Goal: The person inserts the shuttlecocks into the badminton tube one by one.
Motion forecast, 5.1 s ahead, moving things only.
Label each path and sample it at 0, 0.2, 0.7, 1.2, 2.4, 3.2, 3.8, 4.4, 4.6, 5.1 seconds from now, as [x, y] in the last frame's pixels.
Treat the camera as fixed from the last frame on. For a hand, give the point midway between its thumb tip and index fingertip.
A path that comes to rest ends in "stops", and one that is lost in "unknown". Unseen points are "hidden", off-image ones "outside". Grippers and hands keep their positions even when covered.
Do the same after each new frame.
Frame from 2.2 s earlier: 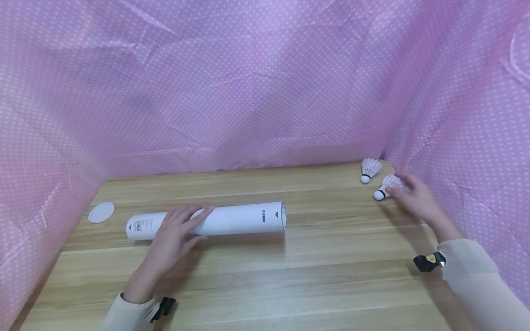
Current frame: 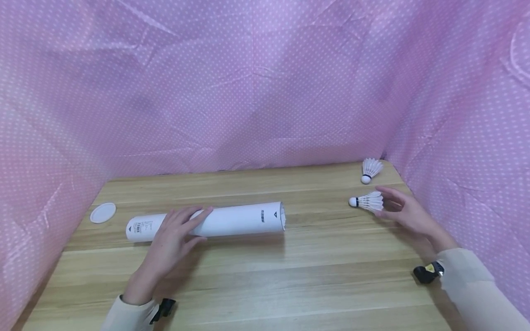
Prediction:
white shuttlecock: [368, 201] [367, 202] [367, 201] [366, 201] [364, 200] [332, 203] [308, 208] [292, 212] stops
right hand: [377, 202] [379, 203] [380, 202] [379, 202] [377, 200] [345, 202] [321, 208] [302, 211] [300, 212] [292, 213]

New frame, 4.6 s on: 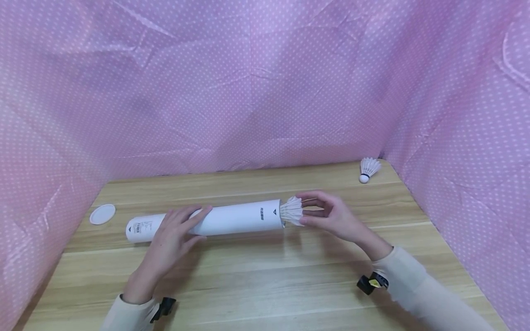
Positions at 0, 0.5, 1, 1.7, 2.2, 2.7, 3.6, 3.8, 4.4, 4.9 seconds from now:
right hand: [298, 211] [290, 212] [288, 212] [282, 213] [281, 212] [282, 213] [282, 211] [282, 211] [281, 209] [305, 195]

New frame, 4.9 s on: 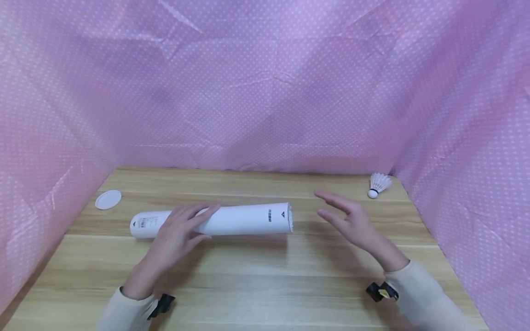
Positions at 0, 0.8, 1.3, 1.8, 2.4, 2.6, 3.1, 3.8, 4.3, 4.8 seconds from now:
white shuttlecock: [378, 185] [378, 185] [377, 187] [366, 194] [361, 204] [361, 205] stops
right hand: [317, 204] [381, 167] [387, 167] [376, 183] [369, 196] [365, 202] stops

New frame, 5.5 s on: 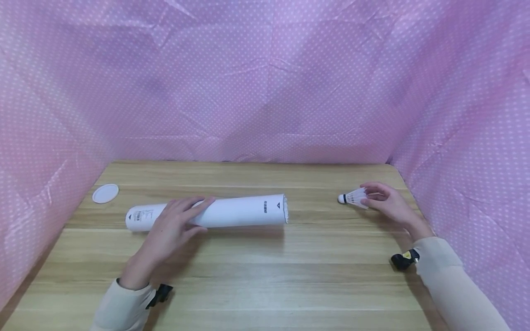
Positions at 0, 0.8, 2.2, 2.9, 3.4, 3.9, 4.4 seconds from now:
white shuttlecock: [354, 198] [345, 197] [298, 202] [297, 204] stops
right hand: [363, 194] [355, 195] [303, 200] [302, 201] [302, 205] stops

